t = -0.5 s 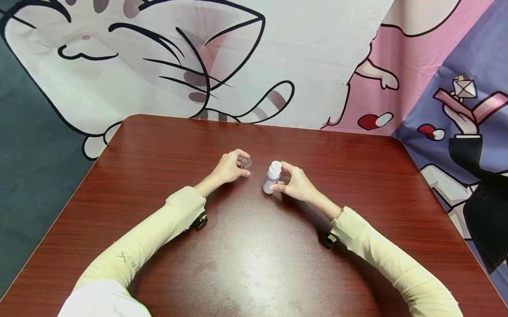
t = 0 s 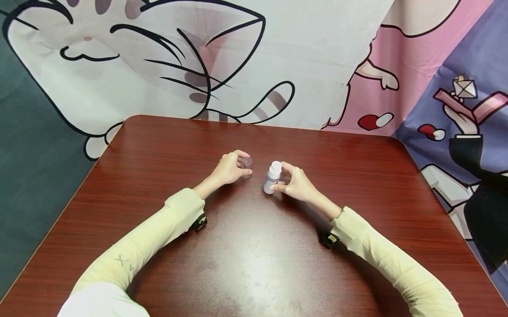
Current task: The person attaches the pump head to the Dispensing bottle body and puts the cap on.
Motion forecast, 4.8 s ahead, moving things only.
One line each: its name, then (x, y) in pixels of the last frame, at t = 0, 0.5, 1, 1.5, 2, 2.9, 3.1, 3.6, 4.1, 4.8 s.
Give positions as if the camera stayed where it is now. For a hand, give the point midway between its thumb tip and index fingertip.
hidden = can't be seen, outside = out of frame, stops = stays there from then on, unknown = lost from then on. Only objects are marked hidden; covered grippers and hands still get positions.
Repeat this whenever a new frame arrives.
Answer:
clear plastic cap: (247, 164) (250, 162) (252, 160) (255, 154) (258, 148) (269, 147) (272, 149) (275, 153) (276, 160) (276, 166)
left hand: (249, 164) (253, 163) (256, 159) (259, 154) (262, 147) (272, 146) (275, 149) (279, 153) (279, 159) (279, 166)

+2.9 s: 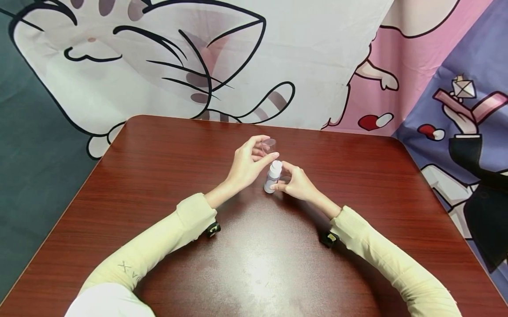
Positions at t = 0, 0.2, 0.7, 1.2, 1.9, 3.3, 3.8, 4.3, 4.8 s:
clear plastic cap: (269, 146) (272, 148) (275, 152) (276, 159) (276, 165) stops
left hand: (272, 146) (275, 148) (279, 152) (279, 158) (280, 165) stops

